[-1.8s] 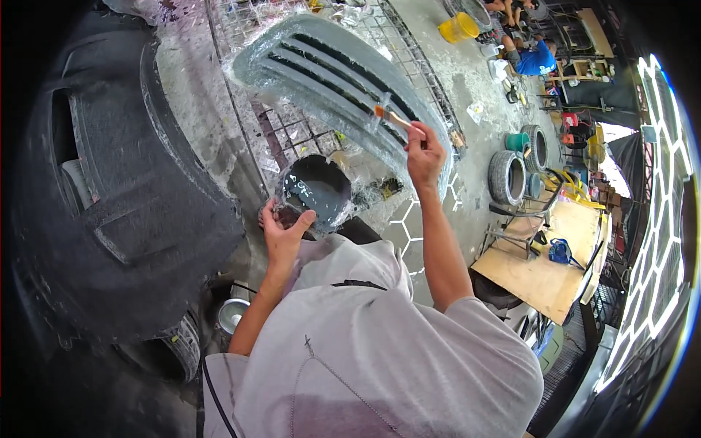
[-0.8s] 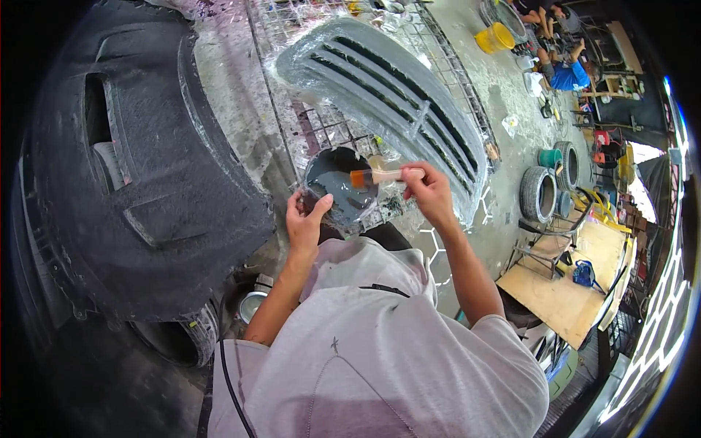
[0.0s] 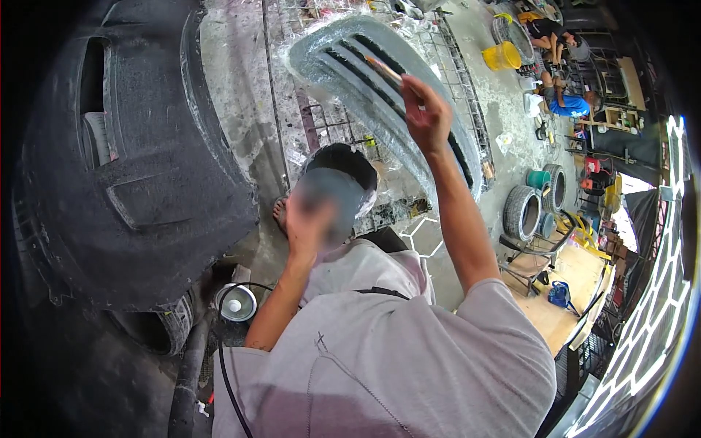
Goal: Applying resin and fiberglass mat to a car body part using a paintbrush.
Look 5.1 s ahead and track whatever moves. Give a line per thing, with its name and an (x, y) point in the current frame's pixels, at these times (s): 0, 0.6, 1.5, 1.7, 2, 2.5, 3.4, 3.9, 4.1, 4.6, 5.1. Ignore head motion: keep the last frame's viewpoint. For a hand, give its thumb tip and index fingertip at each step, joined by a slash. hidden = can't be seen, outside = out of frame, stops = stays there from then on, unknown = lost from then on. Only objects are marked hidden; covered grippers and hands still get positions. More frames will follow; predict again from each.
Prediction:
paintbrush with orange bristles and pale handle: (387, 72) (413, 95) (398, 88) (414, 108) (433, 95) (445, 131) (481, 178) (490, 195) (484, 187) (475, 200) (490, 181)
dark plastic resin container: (337, 184) (340, 184) (340, 181) (340, 180) (341, 180) (337, 181) (352, 209) (339, 214) (327, 217) (341, 217) (347, 209)
left hand: (331, 204)/(305, 187) (332, 202)/(303, 187) (328, 201)/(302, 186) (325, 199)/(299, 184) (324, 196)/(301, 184) (322, 196)/(299, 184) (333, 229)/(319, 219) (329, 239)/(313, 234) (321, 243)/(293, 239) (333, 240)/(310, 229) (335, 234)/(312, 227)
right hand: (404, 88)/(405, 78) (427, 113)/(427, 103) (415, 113)/(413, 104) (426, 133)/(427, 125) (447, 127)/(439, 113) (449, 153)/(448, 146) (491, 188)/(491, 181) (492, 200)/(496, 196) (488, 203)/(493, 198) (482, 224)/(479, 215) (487, 190)/(490, 184)

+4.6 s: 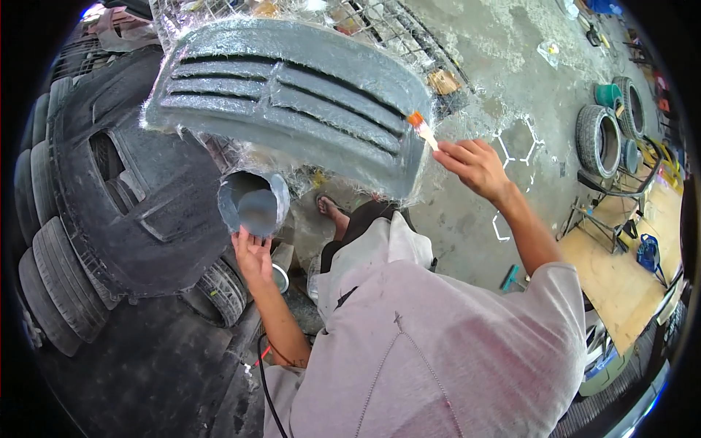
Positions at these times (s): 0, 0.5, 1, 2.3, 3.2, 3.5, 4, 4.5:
paintbrush with orange bristles and pale handle: (426, 134) (445, 97) (444, 99) (412, 94) outside outside outside (220, 30)
dark plastic resin container: (253, 204) (257, 198) (279, 241) (530, 201) outside outside stops
left hand: (242, 229)/(238, 220) (249, 221)/(241, 217) (270, 261)/(258, 250) (535, 215)/(522, 231) (404, 14)/(408, 40) (379, 5)/(385, 27) (437, 51)/(434, 66) (595, 124)/(585, 122)
right hand: (454, 168)/(436, 155) (448, 112)/(449, 102) (461, 110)/(456, 98) (423, 86)/(416, 93) outside outside outside (208, 20)/(207, 26)

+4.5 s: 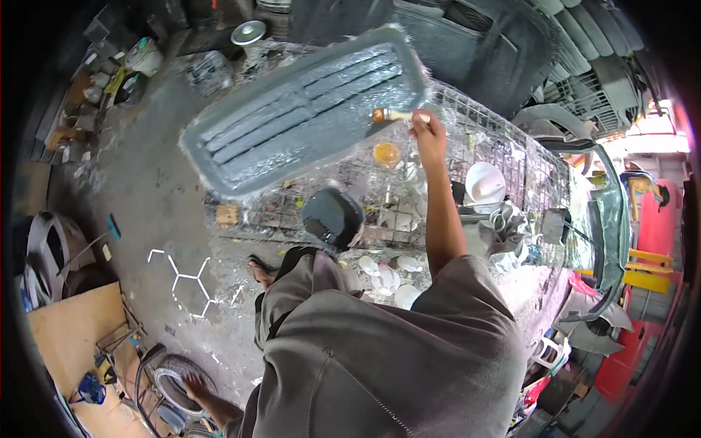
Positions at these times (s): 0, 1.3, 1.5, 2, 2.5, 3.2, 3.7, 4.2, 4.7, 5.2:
paintbrush with orange bristles and pale handle: (398, 116) (222, 208) (227, 183) (193, 127) (224, 189) (223, 168) (237, 121) (251, 113) (236, 127) (318, 93)
left hand: (177, 369)/(182, 362) (281, 413)/(281, 411) (255, 383)/(255, 383) (200, 364)/(205, 363) (216, 373)/(219, 370) (204, 360)/(210, 360) (170, 339)/(175, 336) (213, 373)/(219, 371) (191, 322)/(195, 324) (159, 275)/(164, 278)
right hand: (415, 116)/(413, 113) (224, 208)/(221, 201) (233, 179)/(234, 174) (193, 128)/(193, 121) (227, 185)/(226, 183) (240, 179)/(227, 181) (244, 109)/(247, 104) (261, 103)/(265, 99) (238, 104)/(246, 104) (325, 67)/(339, 71)

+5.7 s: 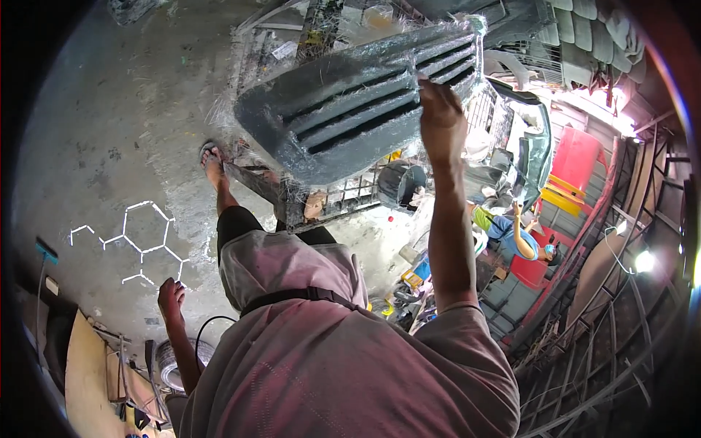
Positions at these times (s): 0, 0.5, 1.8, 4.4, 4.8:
paintbrush with orange bristles and pale handle: (423, 79) (316, 117) (362, 118) (369, 90) (442, 80)
right hand: (427, 93)/(422, 80) (325, 140)/(310, 135) (383, 117)/(382, 110) (392, 89)/(392, 97) (425, 87)/(433, 81)

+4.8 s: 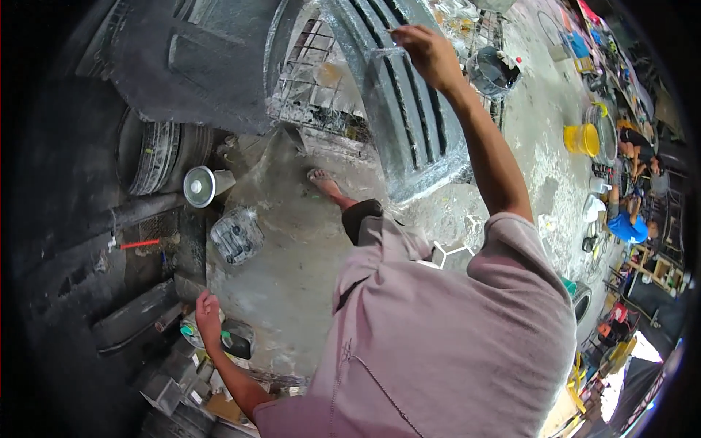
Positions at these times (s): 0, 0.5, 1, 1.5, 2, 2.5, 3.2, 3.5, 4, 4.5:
paintbrush with orange bristles and pale handle: (394, 32) (415, 142) (396, 36) (399, 71) (403, 94) (396, 92) (394, 90) (393, 101) (399, 95) (388, 86)
left hand: (213, 300)/(210, 293) (249, 309)/(246, 301) (150, 176)/(152, 177) (190, 197)/(192, 201) (186, 169)/(187, 172) (183, 168)/(183, 170) (186, 160)/(185, 163) (193, 167)/(192, 169) stops
right hand: (402, 49)/(396, 40) (422, 163)/(416, 148) (402, 39)/(402, 29) (403, 80)/(410, 78) (400, 107)/(407, 101) (393, 110)/(402, 103) (386, 111)/(396, 101) (392, 119)/(401, 111) (389, 120)/(397, 109) (379, 114)/(390, 101)

